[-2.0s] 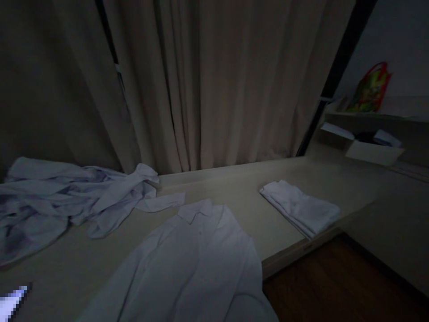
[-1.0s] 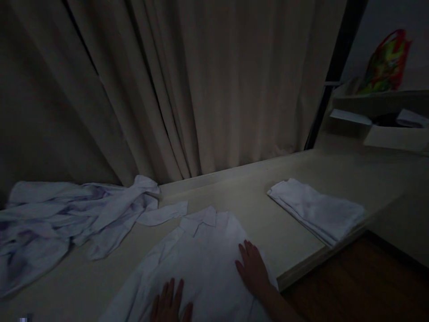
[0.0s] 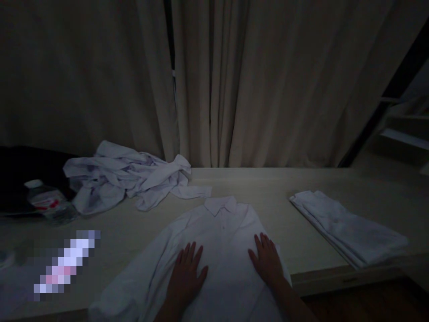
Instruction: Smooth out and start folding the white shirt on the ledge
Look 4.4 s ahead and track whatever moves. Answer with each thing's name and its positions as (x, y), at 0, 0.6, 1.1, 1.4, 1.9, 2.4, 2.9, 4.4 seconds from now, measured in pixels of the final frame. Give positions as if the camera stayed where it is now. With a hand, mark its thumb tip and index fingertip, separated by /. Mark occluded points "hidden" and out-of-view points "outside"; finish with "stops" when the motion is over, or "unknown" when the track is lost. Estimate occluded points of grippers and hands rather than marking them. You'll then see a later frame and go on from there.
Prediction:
white collared shirt: (223, 262) (225, 270) (224, 276) (219, 290) (219, 301) outside outside outside
left hand: (205, 268)/(203, 247) (204, 266)/(203, 247) (202, 273)/(201, 252) outside/(170, 308) outside/(168, 318) outside/(168, 317) outside/(168, 318) outside
right hand: (250, 251)/(256, 236) (251, 251)/(256, 237) (252, 254)/(257, 238) outside/(271, 292) outside/(270, 305) outside/(272, 304) outside/(272, 307) outside

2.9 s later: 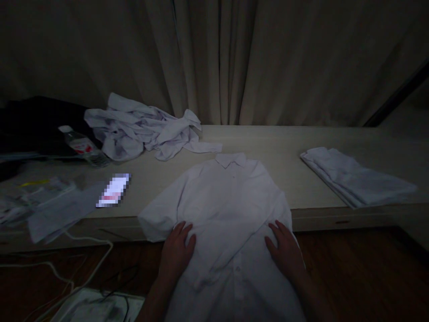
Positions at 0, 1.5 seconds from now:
left hand: (192, 234)/(191, 225) (235, 280)/(235, 281)
right hand: (269, 237)/(271, 225) (251, 278)/(241, 265)

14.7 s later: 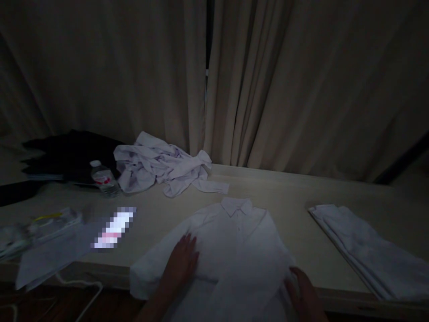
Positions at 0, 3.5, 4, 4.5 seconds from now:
white collared shirt: (233, 264) (235, 263) (222, 256) (221, 255)
left hand: (196, 254)/(194, 240) (203, 242)/(205, 225) (194, 283)/(200, 267) unknown

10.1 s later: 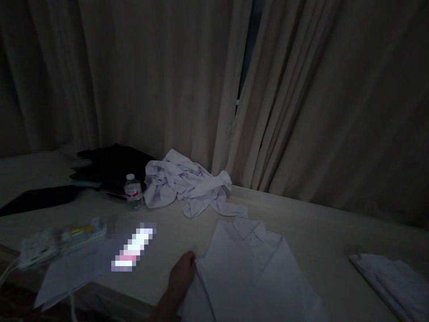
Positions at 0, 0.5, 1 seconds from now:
left hand: (193, 262)/(195, 261) (197, 256)/(196, 263) (223, 285)/(216, 262)

